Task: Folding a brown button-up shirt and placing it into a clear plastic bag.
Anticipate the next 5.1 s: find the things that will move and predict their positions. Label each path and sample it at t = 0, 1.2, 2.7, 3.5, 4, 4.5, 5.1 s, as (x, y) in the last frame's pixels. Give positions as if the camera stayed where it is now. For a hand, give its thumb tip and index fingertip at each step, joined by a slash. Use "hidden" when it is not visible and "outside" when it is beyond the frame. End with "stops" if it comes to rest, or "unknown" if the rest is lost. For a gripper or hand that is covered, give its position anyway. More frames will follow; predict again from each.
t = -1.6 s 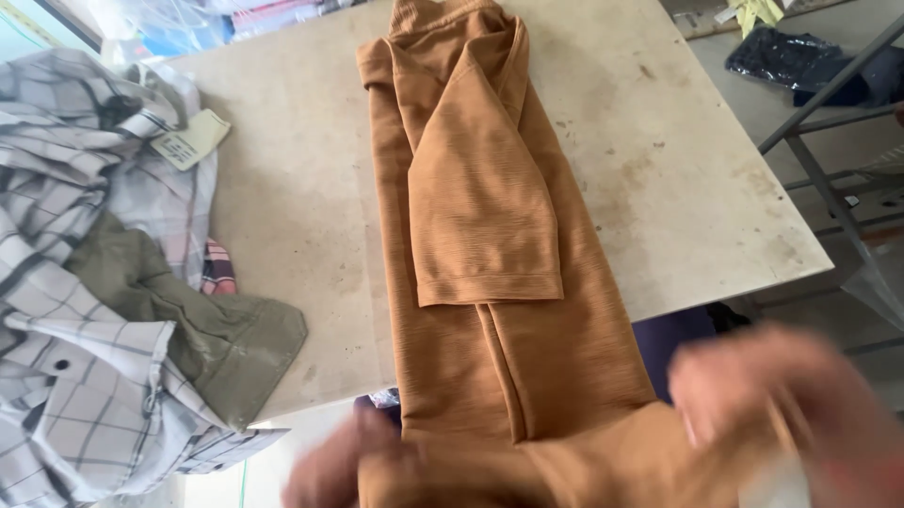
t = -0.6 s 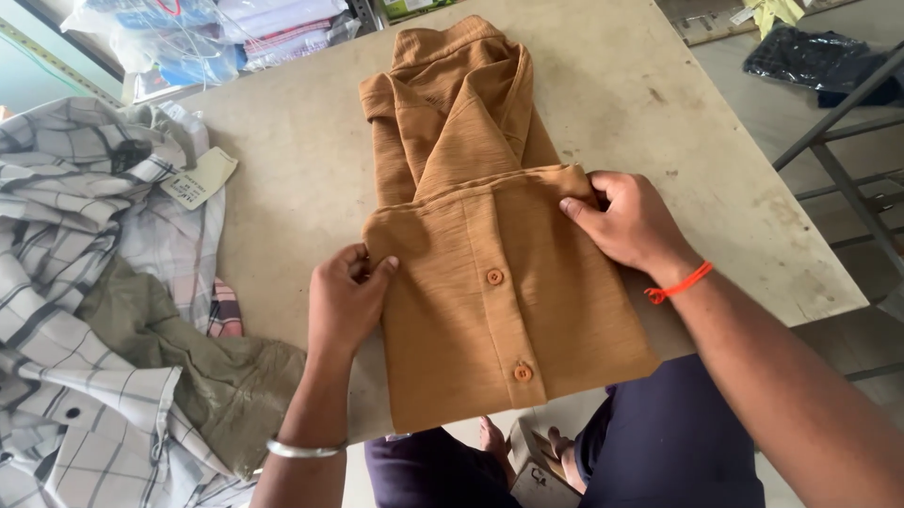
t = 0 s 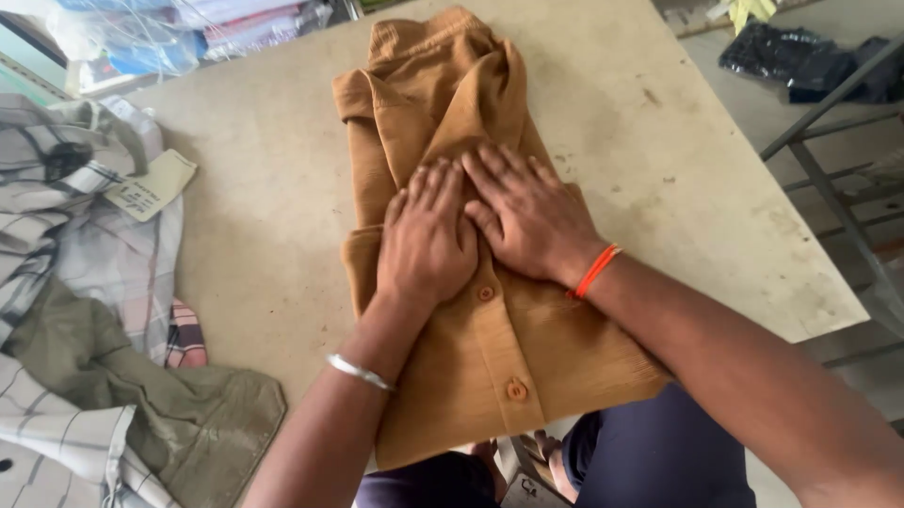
brown button-up shirt: (477, 247) (471, 245) (485, 252) (483, 261) (483, 261) (497, 273) (509, 309)
left hand: (460, 217)/(452, 154) (466, 211)/(450, 161) (490, 260)/(483, 192) (473, 274)/(461, 192) (389, 442)/(373, 384) (437, 478)/(420, 377) (392, 484)/(423, 447)
right hand: (473, 206)/(472, 148) (457, 353)/(460, 268) (536, 170)/(537, 169) (568, 163)/(564, 151) (671, 411)/(648, 361) (648, 422)/(635, 394) (684, 465)/(674, 448)

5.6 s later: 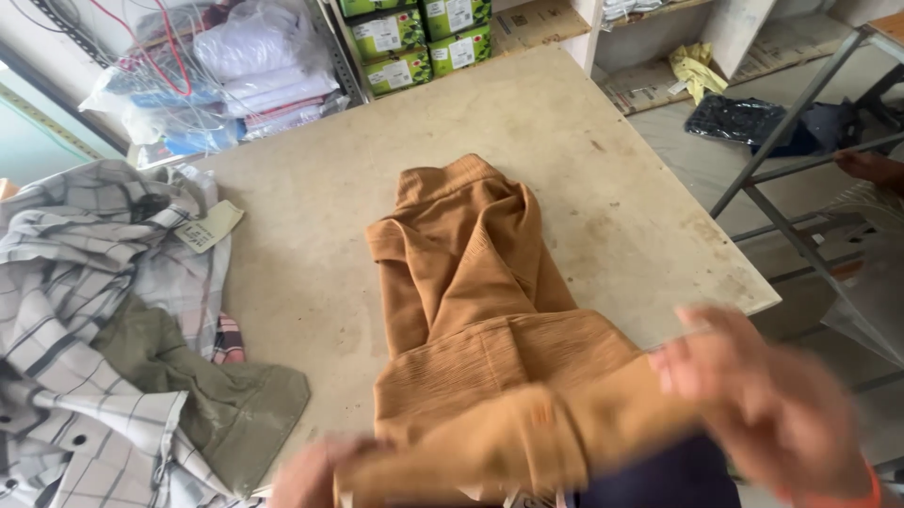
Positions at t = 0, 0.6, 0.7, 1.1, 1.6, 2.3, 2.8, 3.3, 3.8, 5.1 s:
brown button-up shirt: (494, 346) (465, 274) (468, 273) (468, 271) (459, 266) (460, 269) (459, 266) (462, 273) (457, 276) (549, 224)
left hand: (369, 471)/(370, 450) (366, 236)/(360, 229) (364, 234)/(357, 224) (364, 236)/(348, 222) (362, 237)/(338, 218) (452, 259)/(420, 224) (461, 268)/(419, 218) (379, 241)/(377, 239) (326, 236)/(336, 236) (327, 234)/(334, 236)
right hand: (690, 384)/(675, 370) (496, 181)/(497, 156) (496, 178)/(497, 147) (476, 145)/(491, 83) (409, 261)/(411, 212) (434, 238)/(430, 172) (449, 197)/(460, 171) (437, 373)/(427, 283) (468, 369)/(448, 301) (633, 208)/(622, 218)

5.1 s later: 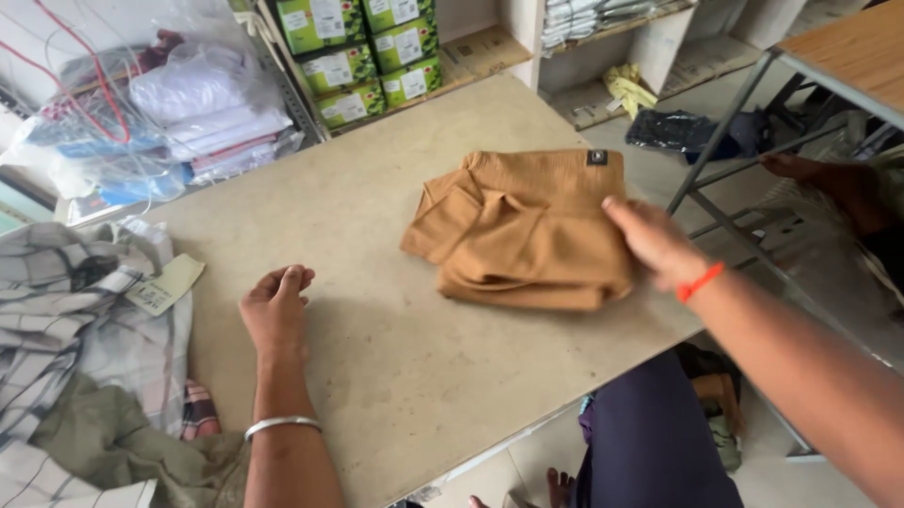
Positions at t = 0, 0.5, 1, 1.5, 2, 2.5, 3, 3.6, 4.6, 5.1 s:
brown button-up shirt: (523, 229) (450, 260) (449, 277) (441, 271) (444, 268) (444, 269) (448, 266) (446, 275) stops
left hand: (294, 265)/(302, 266) (365, 267)/(355, 262) (360, 263)/(359, 285) (345, 263)/(332, 250) (370, 278)/(352, 293) (370, 288)/(356, 291) (373, 285)/(344, 271) (428, 266)/(391, 236) (430, 297)/(398, 259) outside
right hand: (603, 205)/(593, 215) (525, 198)/(547, 192) (487, 210)/(490, 200) (493, 212)/(494, 204) (507, 225)/(560, 246) (500, 241)/(501, 254) (502, 241)/(523, 255) (439, 261)/(427, 217) (441, 265)/(435, 218) (438, 278)/(434, 231)

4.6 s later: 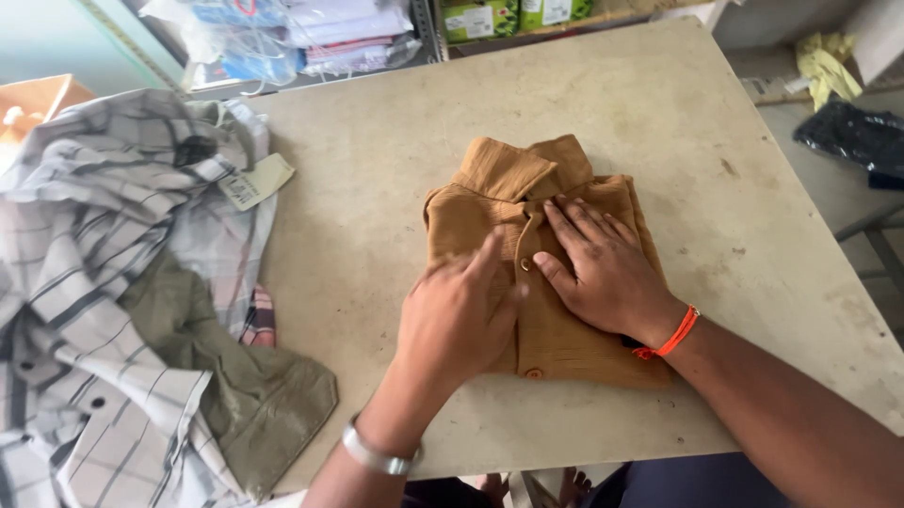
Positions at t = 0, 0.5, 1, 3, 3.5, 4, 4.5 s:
clear plastic bag: hidden hidden hidden outside outside (517, 483) outside
left hand: (520, 298)/(495, 240) (416, 506)/(373, 497) (420, 466)/(382, 448) outside outside/(436, 471) (351, 490)/(358, 468) (275, 488)/(274, 463)
right hand: (540, 258)/(551, 200) (532, 271)/(544, 214) (534, 270)/(545, 211) outside/(758, 506) outside outside/(786, 462) outside

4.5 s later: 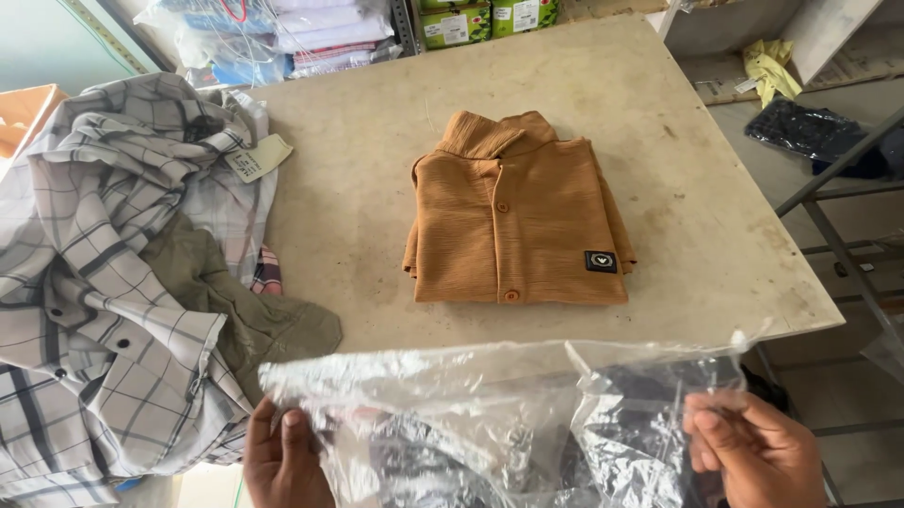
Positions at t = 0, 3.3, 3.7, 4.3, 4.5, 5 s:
brown button-up shirt: (516, 214) (516, 214) (553, 211) (683, 208) (676, 207) (667, 187)
clear plastic bag: (508, 430) hidden (428, 411) (436, 241) (443, 214) (437, 201)
right hand: (708, 417)/(697, 403) (488, 205)/(482, 156) (483, 242)/(466, 217) (596, 215)/(589, 182) (592, 215)/(580, 182) (607, 264)/(614, 206)

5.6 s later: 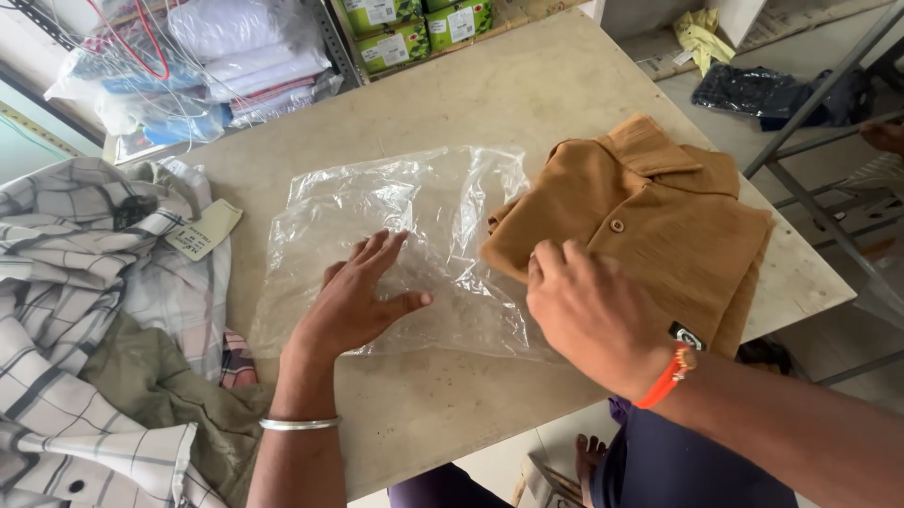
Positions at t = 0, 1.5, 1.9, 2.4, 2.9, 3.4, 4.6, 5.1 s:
brown button-up shirt: (633, 233) (667, 211) (645, 207) (629, 223) (624, 229) (612, 234) (569, 281) (600, 268)
clear plastic bag: (395, 257) (419, 259) (417, 260) (393, 254) (379, 256) (357, 252) (345, 261) (406, 180)
left hand: (431, 302)/(401, 231) (503, 353)/(475, 234) (502, 351)/(475, 239) (527, 300)/(491, 246) (483, 281)/(478, 258) (461, 272)/(463, 258) (478, 286)/(483, 270) (499, 302)/(475, 244)
right hand: (538, 282)/(547, 274) (655, 326)/(625, 275) (590, 276)/(587, 244) (543, 321)/(541, 301) (534, 322)/(530, 293) (500, 324)/(499, 306) (520, 201)/(502, 143) (564, 189)/(569, 163)

